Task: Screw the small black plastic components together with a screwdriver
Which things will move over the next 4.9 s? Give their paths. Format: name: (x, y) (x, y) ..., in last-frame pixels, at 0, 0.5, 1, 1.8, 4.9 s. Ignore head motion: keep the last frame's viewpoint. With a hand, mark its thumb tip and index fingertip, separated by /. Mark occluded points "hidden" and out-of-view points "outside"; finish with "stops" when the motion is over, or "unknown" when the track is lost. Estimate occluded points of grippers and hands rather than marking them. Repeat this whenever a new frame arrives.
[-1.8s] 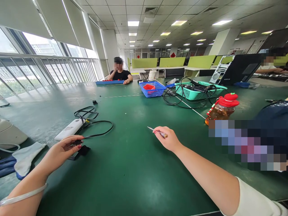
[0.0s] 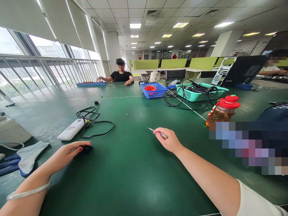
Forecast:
small clear-handled screwdriver: (158, 133) (159, 131) (158, 132) (159, 133) (151, 140)
flat black plastic frame: (78, 154) (77, 154) (81, 151) (86, 147) (142, 139)
black plastic housing block: (87, 149) (88, 148) (89, 147) (89, 146) (143, 137)
small black insert with metal contacts: (81, 145) (82, 147) hidden hidden (142, 136)
left hand: (85, 146)/(90, 143) (83, 144)/(85, 139) unknown

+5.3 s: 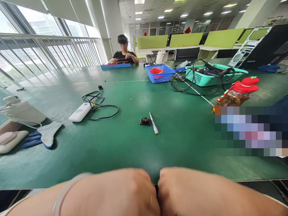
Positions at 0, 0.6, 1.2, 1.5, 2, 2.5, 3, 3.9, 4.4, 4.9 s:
small clear-handled screwdriver: (153, 124) (152, 124) (153, 131) (154, 127) (160, 116) (160, 117) (154, 124) (156, 125) (148, 132) (161, 116)
left hand: outside (146, 123)/(148, 118) (144, 124)/(146, 118) (145, 124)/(147, 118) (144, 125)/(146, 118) (145, 125)/(147, 118) (145, 127)/(147, 118) (145, 126)/(147, 119) stops
right hand: outside (154, 129)/(155, 132) (153, 131)/(152, 134) (155, 126)/(154, 127) (163, 110)/(164, 112) (161, 116)/(160, 115) (158, 123)/(152, 122) (161, 125)/(155, 126) (151, 139)/(145, 141) (165, 114)/(162, 112)

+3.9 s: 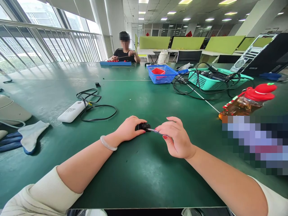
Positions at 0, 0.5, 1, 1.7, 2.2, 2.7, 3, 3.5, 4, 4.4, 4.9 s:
small clear-handled screwdriver: (159, 131) (149, 139) (164, 121) (163, 119) (164, 117) (162, 116) (160, 117) (161, 118) (161, 117) (160, 118) (163, 118)
right hand: (166, 133)/(158, 134) (152, 149)/(146, 152) (170, 120)/(168, 117) (170, 116)/(170, 113) (172, 115)/(171, 112) (168, 110)/(168, 105) (165, 110)/(165, 107) (167, 112)/(168, 107) (166, 112)/(167, 110) (166, 113)/(167, 111) (168, 111)/(170, 112)

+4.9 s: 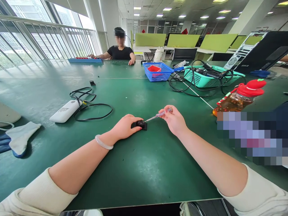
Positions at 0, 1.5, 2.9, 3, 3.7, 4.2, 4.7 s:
small clear-handled screwdriver: (158, 116) (150, 138) (161, 123) (159, 124) (159, 123) (158, 122) (156, 136)
small black insert with metal contacts: (141, 122) (141, 122) (149, 112) stops
right hand: (164, 109)/(166, 110) (147, 142)/(151, 146) (160, 119)/(158, 127) (158, 118)/(157, 127) (157, 116)/(156, 126) (157, 114)/(156, 123) (153, 137)/(155, 143)

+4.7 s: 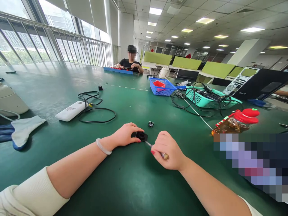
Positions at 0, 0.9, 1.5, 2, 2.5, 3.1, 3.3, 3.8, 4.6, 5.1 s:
small clear-handled screwdriver: (156, 149) (152, 149) (150, 150) (159, 140) (154, 140) (162, 135) (164, 128) (160, 128) (160, 134) (164, 133)
flat black plastic frame: (139, 136) (139, 136) (140, 136) (139, 136) (139, 135) (138, 134) (140, 124) (133, 128) (134, 129) (139, 133)
black plastic housing block: (141, 135) (141, 135) (142, 135) (141, 136) (140, 134) (141, 133) (141, 134) (141, 134) (135, 131) (141, 137)
small black insert with metal contacts: (151, 124) (151, 124) (151, 124) (151, 124) (151, 124) (151, 124) (151, 124) (151, 124) (145, 130) (143, 136)
left hand: (141, 141)/(144, 132) (141, 142)/(144, 132) (141, 143)/(145, 132) (141, 142)/(144, 132) (142, 139)/(145, 131) (141, 137)/(144, 130) (139, 128)/(143, 119) (130, 128)/(135, 125) (138, 132)/(139, 125) (146, 142)/(145, 135)
right hand: (153, 149)/(155, 156) (149, 152)/(149, 156) (145, 151)/(147, 156) (158, 136)/(157, 144) (151, 138)/(152, 145) (162, 134)/(159, 138) (163, 128)/(161, 131) (159, 129)/(157, 131) (159, 131)/(157, 137) (165, 127)/(161, 136)

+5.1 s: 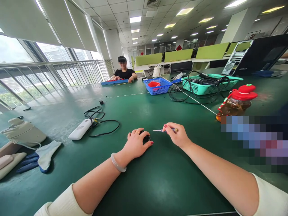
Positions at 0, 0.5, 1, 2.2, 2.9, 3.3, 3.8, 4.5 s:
flat black plastic frame: (143, 136) (125, 148) (86, 151) (89, 150) (90, 149) stops
black plastic housing block: (146, 139) (127, 148) (95, 145) stops
small black insert with metal contacts: (148, 138) (120, 138) (91, 138) hidden hidden hidden hidden hidden
left hand: (152, 142)/(150, 136) (130, 150)/(131, 146) (94, 139)/(95, 135) (93, 142)/(97, 140) (94, 144)/(97, 140) (92, 144)/(95, 140) (95, 145)/(96, 140) (93, 148)/(94, 140)

